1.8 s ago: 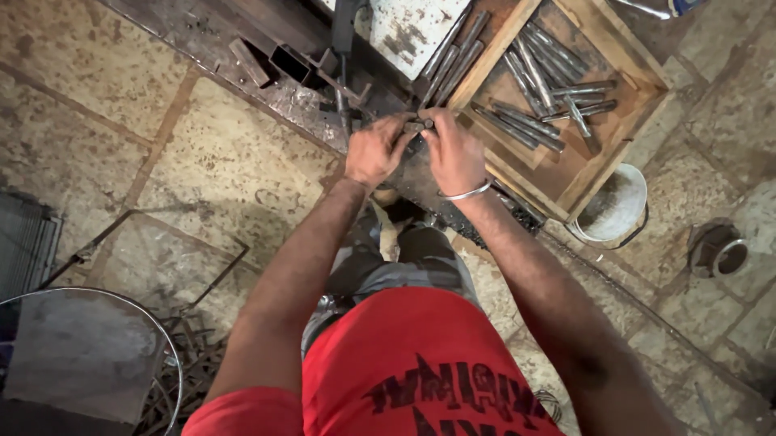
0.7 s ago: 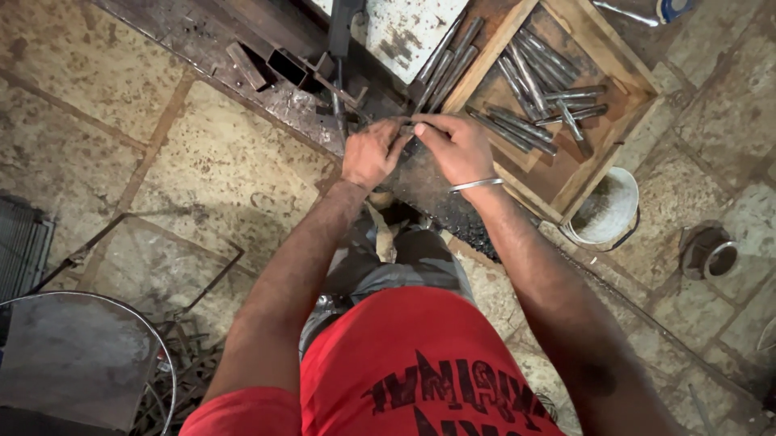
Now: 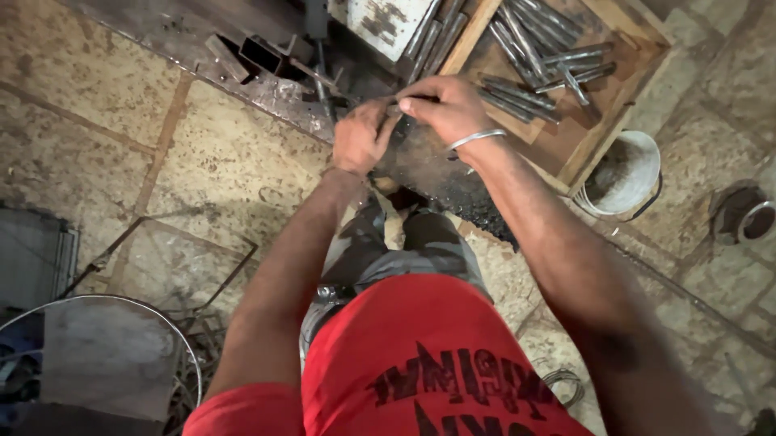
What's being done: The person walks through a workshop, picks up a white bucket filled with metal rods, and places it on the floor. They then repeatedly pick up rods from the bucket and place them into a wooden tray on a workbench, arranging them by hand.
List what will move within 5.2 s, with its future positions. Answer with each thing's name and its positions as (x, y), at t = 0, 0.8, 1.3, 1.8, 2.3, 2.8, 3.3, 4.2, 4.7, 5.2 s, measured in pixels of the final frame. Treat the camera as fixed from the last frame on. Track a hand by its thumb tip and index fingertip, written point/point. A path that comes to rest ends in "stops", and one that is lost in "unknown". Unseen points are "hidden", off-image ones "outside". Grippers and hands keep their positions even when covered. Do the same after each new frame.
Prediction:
short steel rod: (394, 110) (384, 112) (389, 108) (389, 105) (388, 104) (377, 110) (386, 107) stops
short steel rod: (404, 103) (394, 108) (398, 106) (399, 102) (399, 101) (391, 104) (397, 102) (437, 66) (440, 68) hidden
short steel rod: hidden hidden hidden hidden hidden hidden hidden (476, 164) (476, 161) (443, 120)
right hand: (404, 104)/(401, 98) (394, 105)/(393, 100) (404, 102)/(402, 96) (403, 101)/(398, 94) (399, 98)/(400, 100) (393, 107)/(398, 98) (399, 102)/(401, 97) (449, 67)/(442, 50) (473, 179)/(474, 157) (432, 121)/(438, 108)

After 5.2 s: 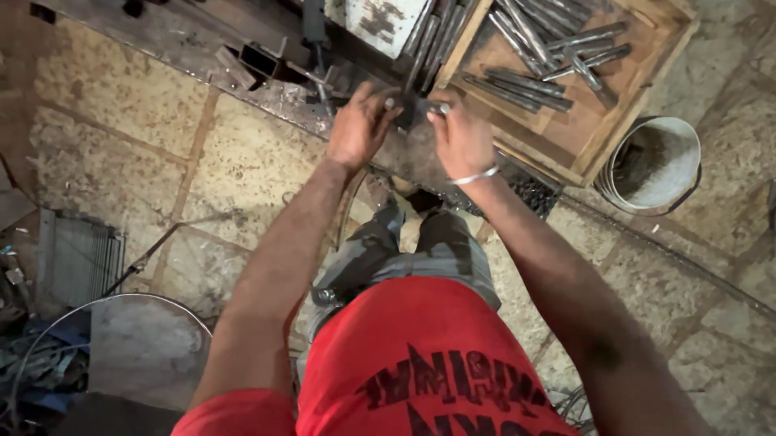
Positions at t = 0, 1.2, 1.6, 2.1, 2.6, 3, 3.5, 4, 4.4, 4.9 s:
short steel rod: (389, 104) (393, 105) (383, 106) (390, 101) (386, 104) (385, 105) (372, 105) (376, 101) (385, 108) (389, 104)
short steel rod: (440, 109) (395, 100) (381, 100) (393, 97) (446, 65) hidden hidden hidden hidden hidden
short steel rod: hidden hidden hidden hidden hidden hidden (529, 177) (515, 166) (498, 163) (416, 91)
left hand: (396, 111)/(396, 87) (396, 113)/(393, 94) (397, 112)/(391, 93) (395, 111)/(391, 93) (396, 111)/(392, 93) (396, 111)/(392, 94) (395, 110)/(388, 92) (396, 111)/(389, 89) (391, 114)/(383, 97) (385, 116)/(385, 96)
right hand: (433, 112)/(439, 99) (401, 109)/(394, 92) (386, 102)/(396, 94) (398, 102)/(398, 90) (446, 67)/(443, 46) (444, 144)/(453, 126) (498, 200)/(509, 180) (508, 177)/(518, 158) (496, 173)/(495, 157) (410, 102)/(414, 83)

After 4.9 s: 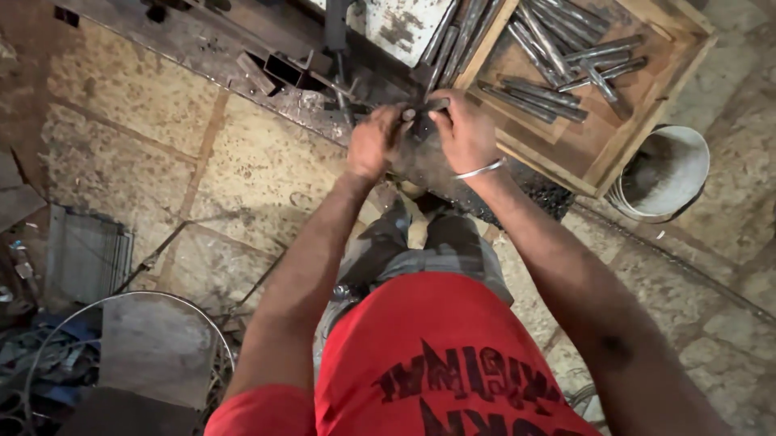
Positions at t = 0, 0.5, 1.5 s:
short steel rod: (438, 104) (418, 111) (414, 109)
right hand: (432, 115)/(437, 96) (414, 117)/(415, 100) (414, 112)/(417, 105)

